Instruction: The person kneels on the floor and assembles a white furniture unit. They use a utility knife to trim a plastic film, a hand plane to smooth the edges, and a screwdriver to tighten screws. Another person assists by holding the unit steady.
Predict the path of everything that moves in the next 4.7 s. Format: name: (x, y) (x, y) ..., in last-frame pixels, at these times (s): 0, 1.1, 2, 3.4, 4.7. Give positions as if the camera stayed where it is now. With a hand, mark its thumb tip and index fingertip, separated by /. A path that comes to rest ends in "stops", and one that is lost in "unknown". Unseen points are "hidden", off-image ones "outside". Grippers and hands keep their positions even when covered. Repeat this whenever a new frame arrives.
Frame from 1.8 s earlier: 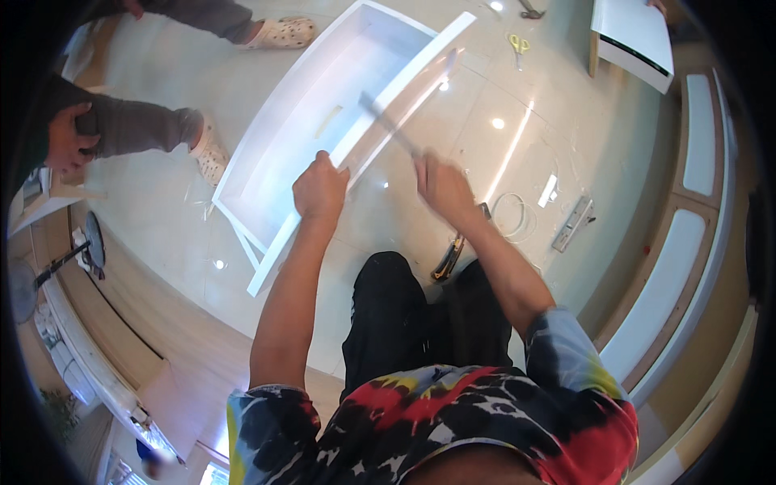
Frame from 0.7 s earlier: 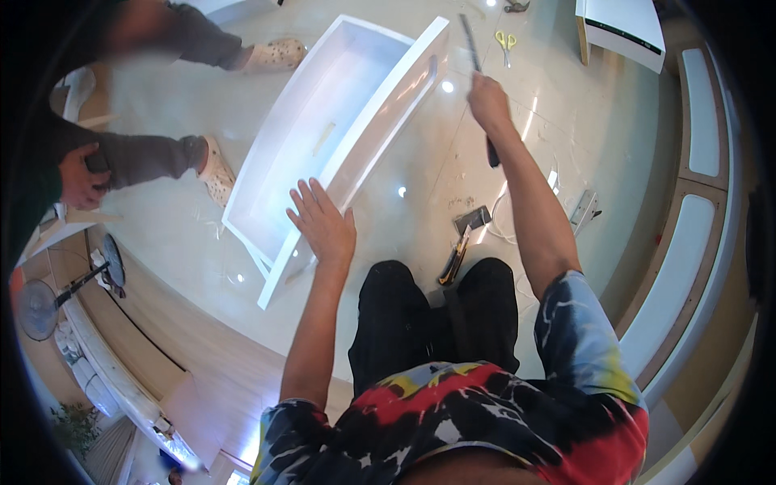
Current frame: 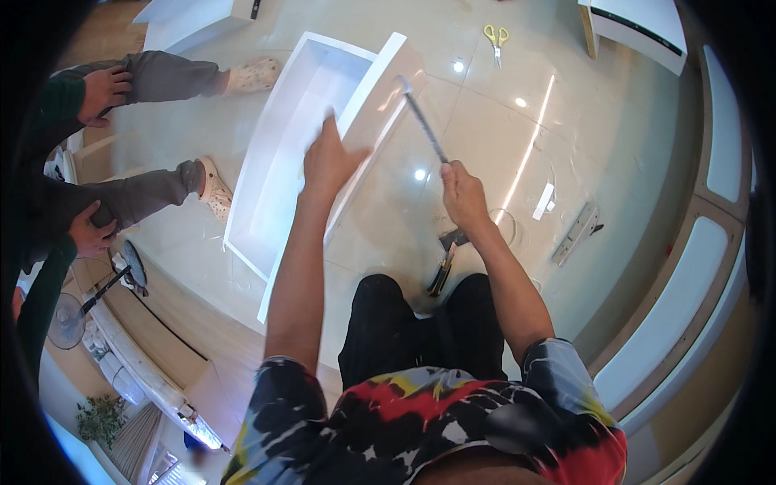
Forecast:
white wooden drawer: (318, 158) (321, 149) (276, 229) (303, 190) (209, 374)
metal file with red and black handle: (443, 158) (443, 52) (517, 303) (486, 335) (477, 314)
left hand: (376, 132)/(341, 111) (365, 149)/(342, 154) (299, 292)/(277, 279) (310, 270)/(301, 266) (136, 371)/(48, 374)
right hand: (446, 169)/(451, 179) (435, 74)/(450, 89) (512, 288)/(508, 296) (478, 342)/(485, 347) (471, 315)/(468, 323)

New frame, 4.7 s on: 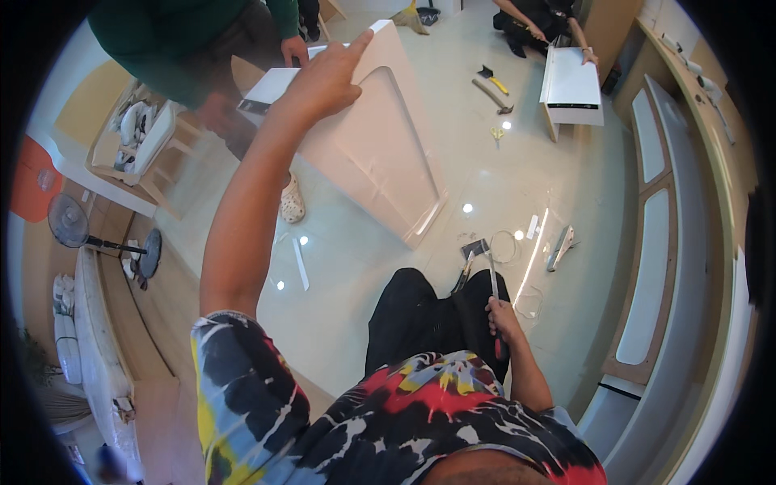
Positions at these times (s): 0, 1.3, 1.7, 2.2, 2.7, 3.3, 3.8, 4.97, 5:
white wooden drawer: (358, 139) (356, 89) (361, 84) (361, 82) (361, 83) stops
metal file with red and black handle: (495, 297) (378, 140) (390, 118) (406, 129) (402, 134) (412, 128) (419, 51) (436, 126) (437, 120)
left hand: (354, 86)/(365, 32) (379, 104)/(351, 91) (378, 107)/(351, 91) (378, 110)/(350, 96) (382, 107)/(355, 94) (382, 112)/(355, 98) (378, 107)/(354, 93) (377, 117)/(354, 97) (376, 118)/(354, 98)
right hand: (491, 296)/(488, 310) (387, 139)/(402, 141) (399, 131)/(419, 133) (406, 140)/(431, 143) (401, 130)/(425, 134) (412, 124)/(442, 130) (416, 67)/(437, 82) (445, 104)/(467, 110) (447, 104)/(470, 111)

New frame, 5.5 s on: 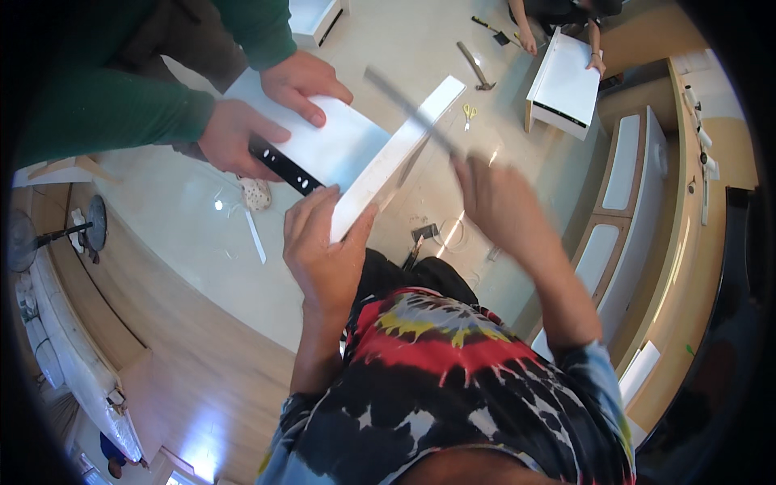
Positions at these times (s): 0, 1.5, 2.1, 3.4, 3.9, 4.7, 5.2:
white wooden drawer: (358, 158) (355, 160) (277, 155) (357, 147) (347, 174) (329, 115) (309, 110)
metal file with red and black handle: (451, 150) (451, 118) (455, 249) (443, 298) (449, 294) (442, 393) (590, 402)
left hand: (363, 209)/(341, 189) (414, 135)/(389, 116) (344, 243)/(356, 220) (369, 93)/(374, 32) (350, 153)/(336, 91) (303, 92)/(300, 33) (313, 398)/(301, 376)
right hand: (449, 180)/(466, 188) (463, 127)/(467, 141) (460, 240)/(448, 237) (439, 290)/(433, 288) (454, 278)/(444, 277) (442, 376)/(434, 384) (591, 399)/(596, 391)

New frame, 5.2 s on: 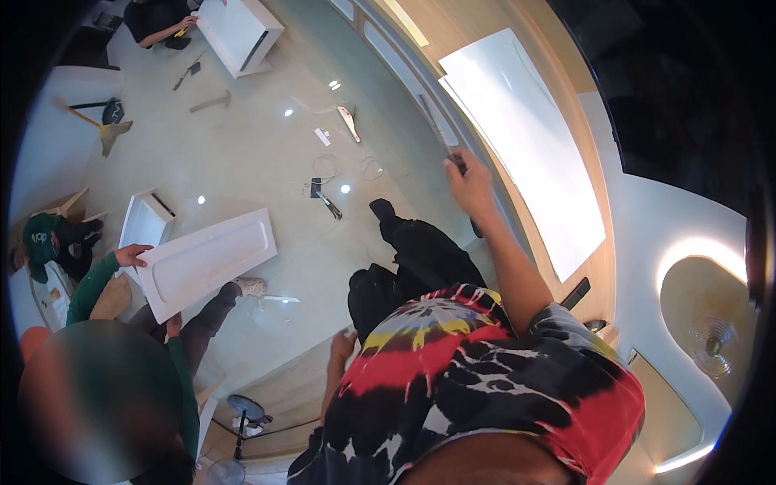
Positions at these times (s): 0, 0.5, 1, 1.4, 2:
metal file with red and black handle: (455, 160) (439, 183) (443, 65) (464, 41) (455, 22)
left hand: (353, 333)/(342, 329) (320, 312)/(313, 311) (331, 313)/(324, 314) (343, 282)/(338, 282) (287, 212)/(282, 217)
right hand: (442, 162)/(447, 148) (436, 189)/(439, 182) (436, 51)/(438, 53) (453, 27)/(455, 31) (452, 227)/(452, 231)

